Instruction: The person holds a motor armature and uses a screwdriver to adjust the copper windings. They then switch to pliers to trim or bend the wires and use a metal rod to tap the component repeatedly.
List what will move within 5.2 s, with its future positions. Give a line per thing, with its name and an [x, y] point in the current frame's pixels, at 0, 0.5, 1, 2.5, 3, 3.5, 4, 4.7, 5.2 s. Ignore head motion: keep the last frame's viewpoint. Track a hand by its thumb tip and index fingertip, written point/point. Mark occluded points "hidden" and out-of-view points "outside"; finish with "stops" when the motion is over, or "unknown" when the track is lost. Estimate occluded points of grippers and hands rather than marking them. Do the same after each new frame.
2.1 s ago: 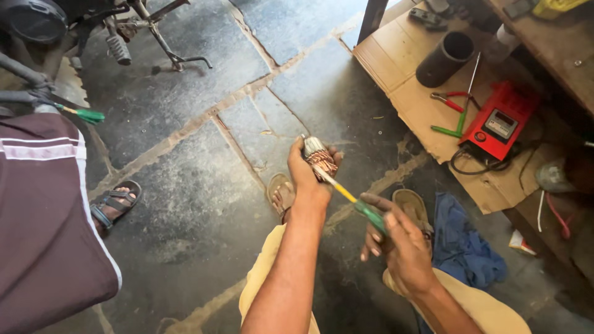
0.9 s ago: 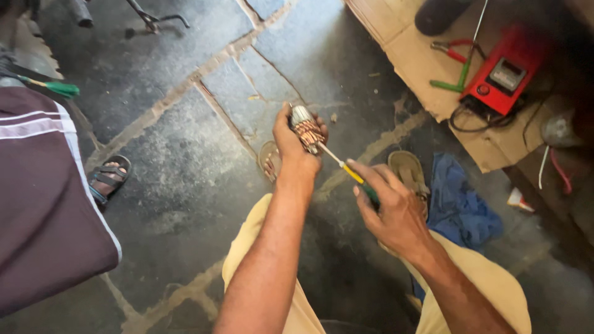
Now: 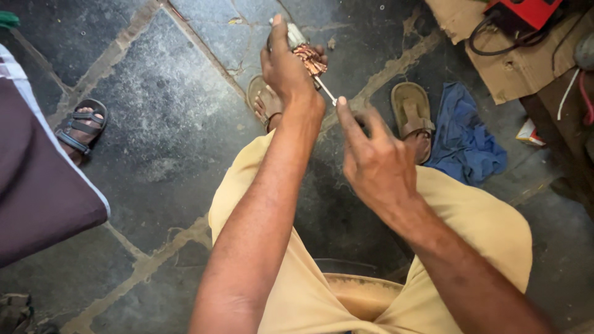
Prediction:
copper-wound motor armature: [304, 53] [302, 56] [285, 53] [305, 67] [291, 57] [310, 50] [297, 60] [302, 53] [316, 59]
green and yellow screwdriver: [337, 104] [331, 102] [329, 93] [358, 104] [346, 100] [351, 102] [334, 110] [350, 87] [360, 90]
left hand: [276, 19]/[286, 28] [274, 20]/[298, 33] [259, 22]/[290, 29] [296, 38]/[318, 52] [275, 27]/[294, 36] [295, 12]/[312, 22] [278, 31]/[302, 36] [284, 18]/[300, 25] [312, 20]/[322, 33]
right hand: [351, 138]/[339, 102] [342, 129]/[338, 97] [342, 127]/[337, 90] [362, 118]/[360, 94] [351, 118]/[349, 90] [359, 113]/[355, 91] [341, 123]/[335, 104] [366, 120]/[358, 87] [376, 128]/[365, 91]

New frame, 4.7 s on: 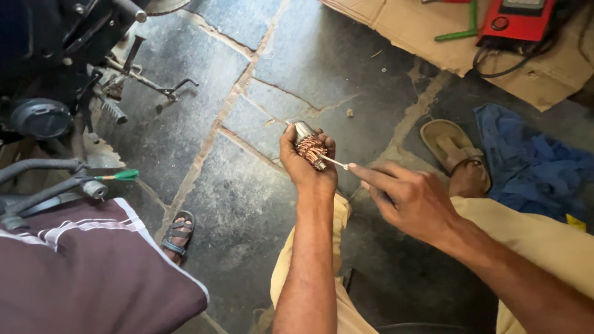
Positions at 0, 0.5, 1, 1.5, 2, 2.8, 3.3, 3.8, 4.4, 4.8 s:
green and yellow screwdriver: [347, 167] [357, 166] [360, 175] [351, 169] [360, 172] [353, 159] [339, 175] [350, 175] [340, 171] [346, 173]
left hand: [288, 129]/[302, 128] [308, 123]/[320, 127] [304, 127]/[324, 133] [294, 132]/[307, 137] [298, 129]/[311, 135] [292, 139]/[307, 140] [284, 132]/[298, 133] [291, 126]/[303, 130] [291, 144]/[310, 141] [291, 132]/[306, 134]
right hand: [371, 188]/[353, 166] [384, 191]/[360, 166] [368, 186]/[357, 169] [367, 182]/[354, 166] [375, 185]/[363, 167] [356, 169]/[354, 152] [364, 198]/[341, 171] [371, 192]/[354, 168] [354, 191]/[341, 163] [367, 193]/[347, 168]

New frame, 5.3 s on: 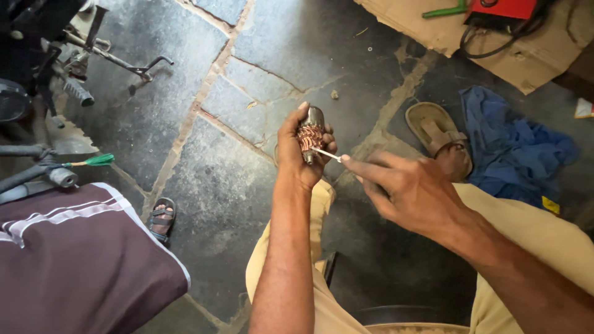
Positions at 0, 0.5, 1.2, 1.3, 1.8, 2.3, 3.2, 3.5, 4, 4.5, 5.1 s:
copper-wound motor armature: [311, 135] [303, 134] [298, 133] [301, 134] [301, 134] [303, 134] [299, 130] [306, 132] [301, 134] [291, 131] [303, 128]
green and yellow screwdriver: [343, 161] [341, 165] [339, 161] [337, 163] [342, 163] [333, 167] [335, 161] [337, 156] [323, 162] [328, 159] [340, 158]
left hand: [302, 105]/[319, 118] [291, 108]/[313, 118] [279, 111]/[297, 119] [282, 111]/[301, 118] [284, 112]/[302, 118] [286, 112]/[308, 117] [277, 108]/[296, 116] [294, 106]/[302, 116] [282, 122]/[298, 123] [269, 110]/[286, 117] [284, 112]/[293, 115]
right hand: [367, 183]/[345, 160] [348, 174]/[337, 155] [349, 173]/[333, 150] [349, 173]/[332, 151] [351, 172]/[337, 150] [344, 178]/[333, 161] [347, 173]/[333, 152] [357, 175]/[342, 152] [328, 170]/[325, 147] [339, 171]/[326, 149] [362, 185]/[341, 156]

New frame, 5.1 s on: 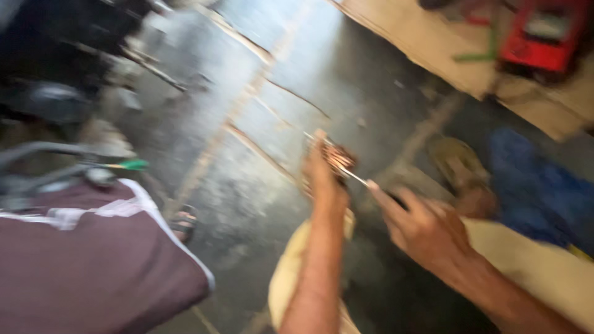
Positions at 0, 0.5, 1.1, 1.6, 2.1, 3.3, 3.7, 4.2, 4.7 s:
copper-wound motor armature: [335, 155] [344, 157] [335, 155] [340, 151] [354, 154] [346, 169] [358, 140] [354, 143] [340, 155]
green and yellow screwdriver: [372, 187] [379, 180] [379, 164] [382, 160] [386, 156] hidden [417, 140] [399, 148] [541, 85]
left hand: [320, 138]/[326, 142] [330, 135]/[340, 145] unknown
right hand: [392, 216]/[374, 186] [387, 186]/[387, 172] [381, 144]/[378, 139] [379, 144]/[376, 140] [384, 142]/[380, 139] [372, 136]/[364, 134] [414, 155]/[405, 157] [388, 163]/[386, 154] [540, 109]/[534, 101]

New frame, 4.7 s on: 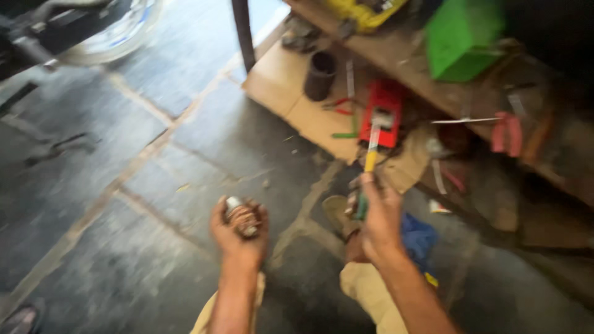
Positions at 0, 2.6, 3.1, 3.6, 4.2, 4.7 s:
copper-wound motor armature: [241, 217] hidden hidden [242, 198] [261, 202] [260, 202]
red-handled combination pliers: [509, 128] hidden hidden [290, 224] [273, 242] [272, 241]

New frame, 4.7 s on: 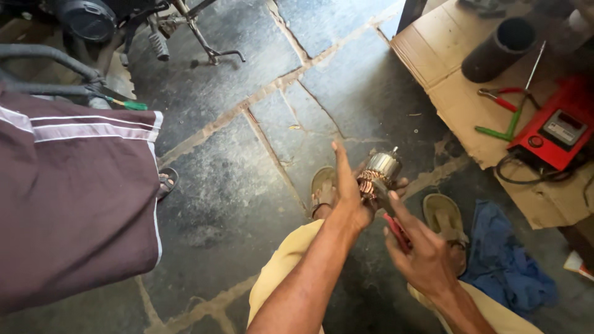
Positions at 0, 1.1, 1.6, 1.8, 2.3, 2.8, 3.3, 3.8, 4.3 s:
copper-wound motor armature: [378, 174] [376, 169] [377, 170] [377, 169] [366, 166] [378, 168] [374, 172] [376, 169] [378, 164]
red-handled combination pliers: [393, 221] [531, 240] [410, 221] [472, 270] [404, 218] [487, 246] [398, 217] hidden hidden
left hand: [332, 144]/[378, 150] [326, 147]/[387, 153] [324, 146]/[390, 150] [324, 146]/[391, 151] [315, 144]/[374, 143] [332, 141]/[382, 142] [330, 153]/[377, 151] unknown
right hand: [390, 233]/[402, 199] [454, 210]/[478, 205] [416, 230]/[438, 223] [419, 229]/[447, 223] [407, 227]/[427, 219] [427, 221]/[452, 215] [406, 230]/[424, 220] unknown

